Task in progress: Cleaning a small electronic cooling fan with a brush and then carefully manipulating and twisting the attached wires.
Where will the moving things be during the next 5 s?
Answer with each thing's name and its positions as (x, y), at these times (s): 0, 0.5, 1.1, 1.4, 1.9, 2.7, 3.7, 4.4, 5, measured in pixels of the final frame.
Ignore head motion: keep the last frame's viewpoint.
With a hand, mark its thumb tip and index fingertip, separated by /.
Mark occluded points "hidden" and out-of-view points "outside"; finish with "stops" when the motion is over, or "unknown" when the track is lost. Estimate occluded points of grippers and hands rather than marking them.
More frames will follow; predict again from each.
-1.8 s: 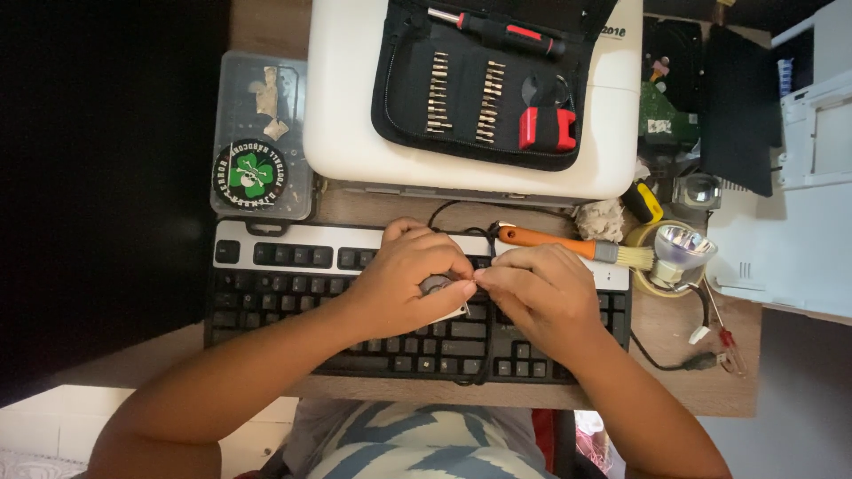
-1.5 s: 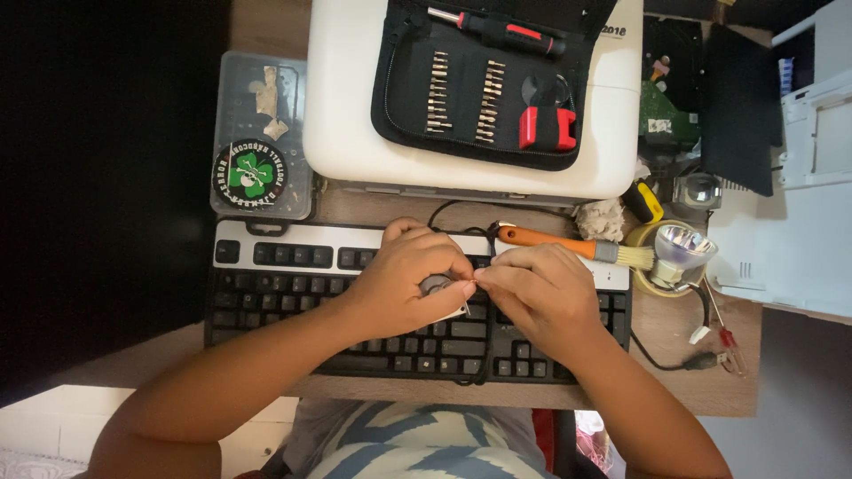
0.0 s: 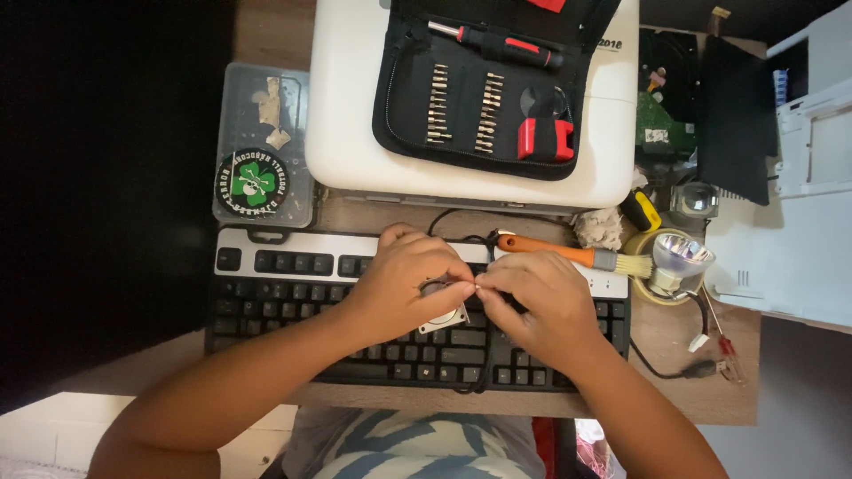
left hand: (473, 285)/(469, 285) (472, 285)/(467, 290) (470, 283)/(467, 292) (469, 285)/(465, 290) (470, 285)/(467, 290) (471, 292)/(469, 287) (471, 294)/(470, 283) (468, 286)/(467, 302) (471, 293)/(470, 295)

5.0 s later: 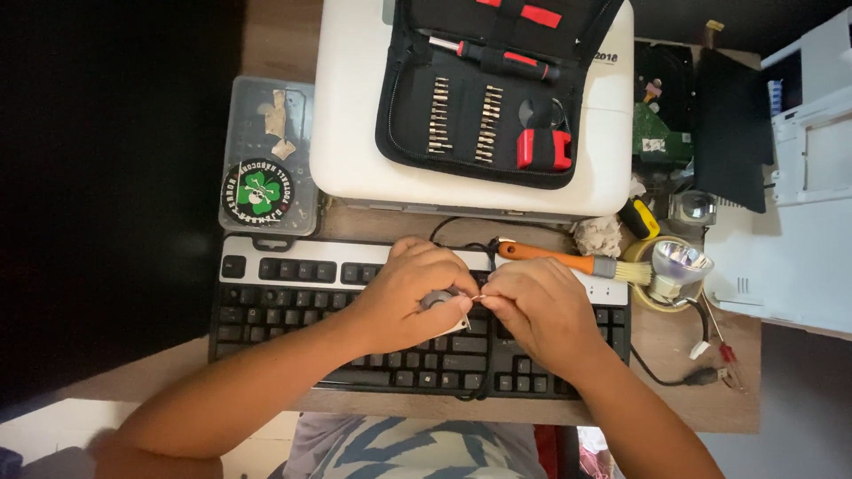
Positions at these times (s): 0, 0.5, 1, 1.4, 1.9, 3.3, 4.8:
left hand: (474, 299)/(473, 301) (478, 303)/(471, 301) (483, 317)/(479, 294) (476, 299)/(475, 298) (483, 312)/(475, 296) (477, 325)/(471, 294) (478, 316)/(475, 297)
right hand: (485, 294)/(485, 291) (500, 289)/(509, 307) (483, 294)/(502, 314) (488, 291)/(491, 281) (490, 288)/(478, 288) (505, 282)/(503, 274) (487, 289)/(504, 310)

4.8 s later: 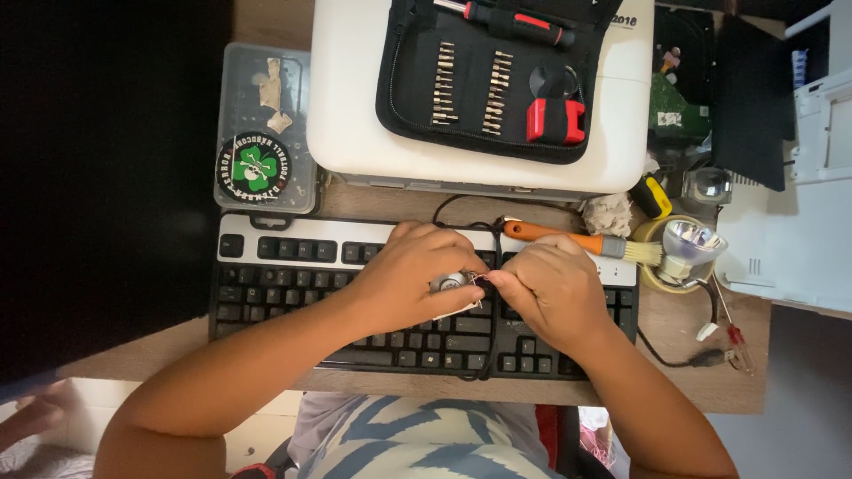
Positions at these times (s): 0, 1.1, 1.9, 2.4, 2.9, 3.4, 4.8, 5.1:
left hand: (484, 296)/(480, 277) (481, 288)/(485, 266) (474, 281)/(476, 265) (475, 271)/(482, 274) (481, 286)/(481, 277) (483, 292)/(483, 277) (482, 284)/(477, 280) (482, 284)/(483, 279)
right hand: (493, 269)/(511, 290) (497, 266)/(498, 281) (476, 285)/(478, 277) (482, 278)/(478, 271) (496, 269)/(497, 258) (508, 265)/(517, 295) (487, 274)/(475, 269) (498, 270)/(492, 266)

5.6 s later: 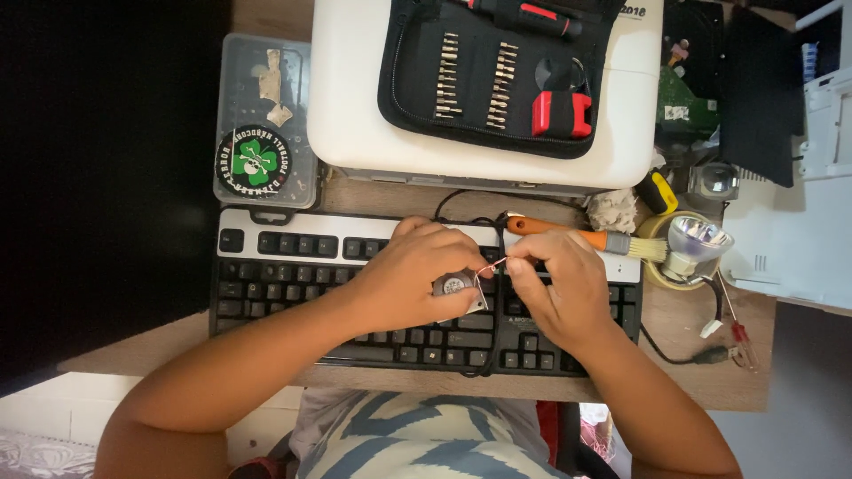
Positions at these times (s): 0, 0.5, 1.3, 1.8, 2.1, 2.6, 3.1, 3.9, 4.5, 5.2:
small square metal fan unit with red and white wires: (457, 287) (458, 281) (457, 282) (455, 282) (457, 282) (473, 278) (489, 275) stops
left hand: (482, 293)/(483, 274) (478, 284)/(485, 263) (478, 290)/(481, 271) (479, 290)/(483, 270) (481, 290)/(485, 269) (478, 317)/(500, 247) (471, 301)/(493, 236) (476, 307)/(490, 241) stops
right hand: (515, 256)/(511, 249) (531, 249)/(527, 241) (523, 251)/(520, 244) (522, 252)/(519, 243) (522, 252)/(519, 243) (533, 250)/(529, 242) (554, 241)/(552, 231) (547, 242)/(544, 231) (540, 244)/(540, 232) (538, 242)/(535, 232)

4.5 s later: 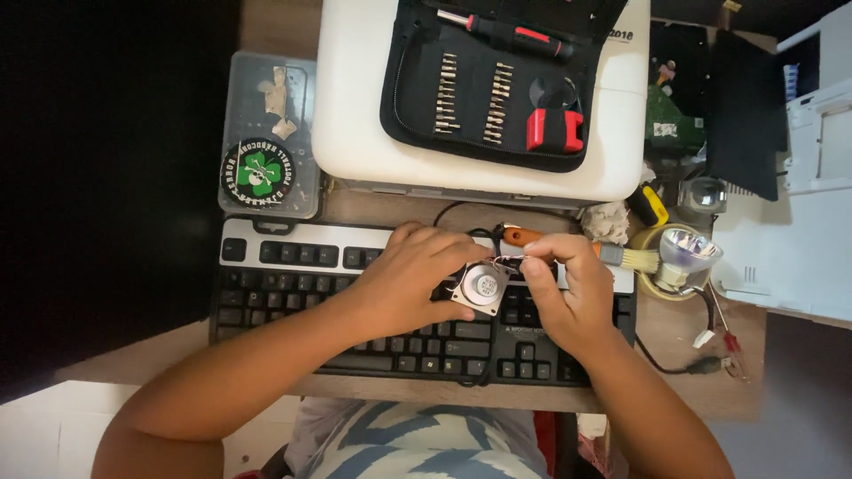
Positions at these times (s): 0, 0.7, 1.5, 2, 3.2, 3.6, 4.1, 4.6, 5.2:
right hand: (534, 255)/(534, 243) (532, 253)/(529, 244) (528, 255)/(527, 245) (526, 257)/(525, 247) (522, 258)/(518, 247) (519, 259)/(516, 247) (516, 259)/(513, 249) stops

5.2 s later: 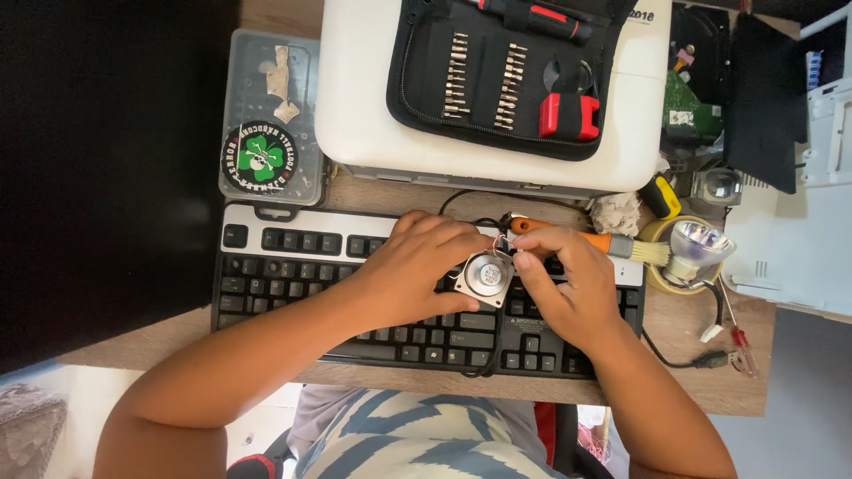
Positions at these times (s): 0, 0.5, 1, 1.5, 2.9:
left hand: (475, 309)/(487, 246) (477, 309)/(488, 244) (479, 307)/(489, 242) (478, 265)/(487, 247) (476, 266)/(484, 251)

